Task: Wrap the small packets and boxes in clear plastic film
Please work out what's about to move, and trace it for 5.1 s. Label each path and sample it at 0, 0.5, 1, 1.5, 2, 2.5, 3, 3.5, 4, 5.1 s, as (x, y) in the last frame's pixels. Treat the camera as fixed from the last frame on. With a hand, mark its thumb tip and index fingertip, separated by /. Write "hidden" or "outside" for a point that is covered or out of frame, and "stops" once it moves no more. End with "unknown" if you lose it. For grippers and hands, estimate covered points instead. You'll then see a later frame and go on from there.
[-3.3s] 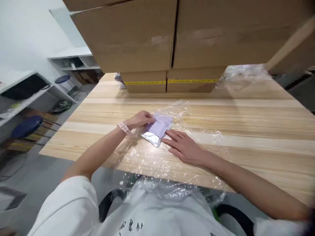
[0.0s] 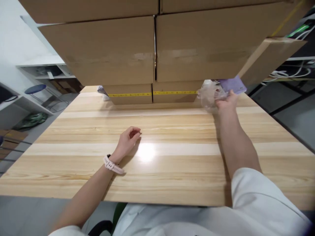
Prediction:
purple and silver packets: (232, 86) (219, 87) (208, 87) stops
purple and silver packets: (101, 90) (101, 90) (101, 90) (100, 91) (103, 93) (86, 117) (138, 126) (159, 124) (129, 117) (131, 124)
clear plastic film: hidden hidden hidden hidden hidden (88, 113) (141, 120) (162, 119) (131, 107) (135, 154)
stack of purple packets: hidden hidden hidden hidden hidden (101, 115) (152, 131) (167, 128) (155, 125) (157, 115)
clear plastic film: hidden hidden hidden hidden hidden hidden hidden hidden (153, 122) (155, 113)
left hand: (141, 134)/(140, 133) (141, 135)/(142, 134) (131, 132)/(131, 131) (108, 94)/(95, 89) (110, 95)/(106, 93) (91, 125)/(88, 124) (134, 135)/(135, 126) (161, 144)/(153, 115) (136, 120)/(139, 115) (129, 119)/(144, 123)

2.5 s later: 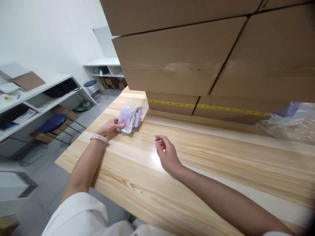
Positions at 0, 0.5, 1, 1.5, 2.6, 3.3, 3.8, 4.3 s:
purple and silver packets: (127, 119) (176, 141) (204, 147) (171, 130) (172, 139) (214, 176) (214, 186) (214, 186)
clear plastic film: (127, 114) (179, 134) (207, 140) (174, 119) (174, 178) (216, 174) (199, 184) (213, 195)
stack of purple packets: (137, 117) (188, 148) (210, 151) (195, 143) (199, 132) stops
clear plastic film: hidden hidden hidden (193, 139) (197, 129) stops
left hand: (128, 126)/(126, 123) (171, 151)/(171, 139) (202, 171)/(197, 132) (178, 135)/(179, 128) (171, 133)/(186, 140) (189, 185)/(203, 157) (160, 179)/(169, 161) (180, 175)/(176, 174)
right hand: (157, 143)/(155, 138) (191, 138)/(188, 133) (208, 151)/(208, 139) (187, 161)/(190, 146) outside/(177, 235) (232, 178)/(232, 164) (264, 197)/(265, 181) (273, 221)/(267, 219)

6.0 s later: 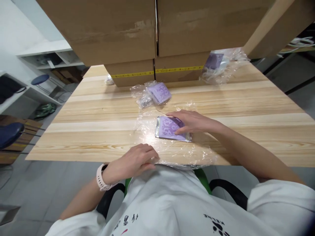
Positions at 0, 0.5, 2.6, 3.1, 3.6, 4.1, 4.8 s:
clear plastic film: (172, 144) (170, 145) hidden hidden hidden (212, 68) (212, 68)
stack of purple packets: (159, 93) (159, 93) (159, 93) (159, 93) (159, 93) (154, 94) (171, 118)
clear plastic film: (158, 92) (158, 92) (158, 92) (158, 92) (158, 92) (152, 92) (163, 116)
left hand: (157, 164)/(157, 163) (150, 153)/(150, 156) (176, 113)/(176, 113) (143, 111)/(142, 110) (145, 113)/(147, 113) (147, 116)/(149, 115) (156, 122)/(145, 103)
right hand: (174, 132)/(165, 116) (176, 133)/(170, 125) unknown

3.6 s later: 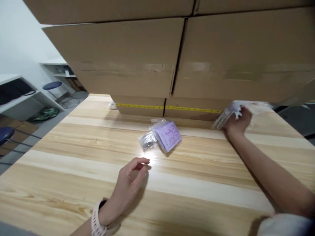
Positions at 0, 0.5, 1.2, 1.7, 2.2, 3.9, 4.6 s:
stack of purple packets: (168, 136) (160, 134) (181, 182) (173, 187) (172, 186) (172, 186) (170, 193)
clear plastic film: (166, 134) (159, 131) (170, 176) (192, 169) (200, 180) outside outside
left hand: (145, 166)/(148, 162) (148, 171)/(151, 166) (159, 187)/(148, 147) (140, 173)/(142, 150) (136, 174)/(140, 161) outside (155, 235)/(164, 213)

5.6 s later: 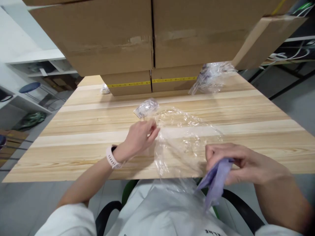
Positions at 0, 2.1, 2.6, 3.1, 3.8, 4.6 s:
stack of purple packets: (216, 181) hidden hidden (204, 71) (204, 74) (204, 74)
clear plastic film: (182, 151) hidden hidden (213, 78) (211, 79) (211, 79)
small boxes in clear film: (147, 108) (147, 108) (147, 108) (147, 108) (144, 108) (160, 112)
left hand: (157, 128)/(154, 133) (157, 127)/(155, 121) (158, 127)/(159, 125) (157, 129)/(160, 128) (156, 130)/(158, 128) (150, 122)/(146, 122)

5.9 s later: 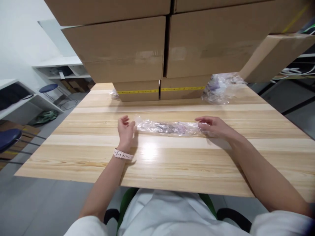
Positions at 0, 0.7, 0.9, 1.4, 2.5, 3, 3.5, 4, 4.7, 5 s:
small boxes in clear film: (168, 128) (172, 128) (171, 140) (172, 142) (172, 153) (166, 155) (164, 156) (167, 160) (162, 155) (162, 153)
left hand: (132, 121)/(128, 118) (156, 130)/(162, 126) (154, 148)/(155, 146) (160, 143)/(165, 134) (171, 156)/(182, 152) (167, 173)/(176, 170) (155, 143)/(159, 140) (160, 168)/(165, 171) (152, 151)/(157, 146) (146, 151)/(149, 145)
right hand: (197, 123)/(194, 120) (188, 131)/(184, 129) (193, 151)/(188, 147) (185, 145)/(180, 135) (185, 131)/(183, 124) (193, 124)/(192, 126) (182, 152)/(182, 155) (170, 209)/(155, 215) (184, 172)/(171, 167) (184, 161)/(175, 149)

